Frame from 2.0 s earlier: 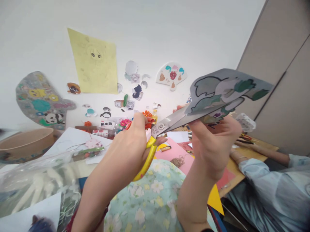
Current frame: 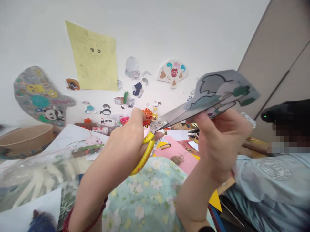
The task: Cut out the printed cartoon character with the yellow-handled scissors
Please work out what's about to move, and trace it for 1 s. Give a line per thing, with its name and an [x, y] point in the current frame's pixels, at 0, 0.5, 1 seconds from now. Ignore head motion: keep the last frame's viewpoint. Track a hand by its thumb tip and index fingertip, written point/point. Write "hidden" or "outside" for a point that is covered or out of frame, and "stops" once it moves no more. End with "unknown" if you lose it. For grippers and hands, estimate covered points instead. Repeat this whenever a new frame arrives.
printed cartoon character paper: [221, 94] [205, 111] [207, 112]
left hand: [159, 131]/[143, 127] [151, 130]/[139, 125] [152, 131]/[139, 124]
right hand: [194, 111]/[198, 111] [187, 115]/[190, 125] [186, 117]/[197, 132]

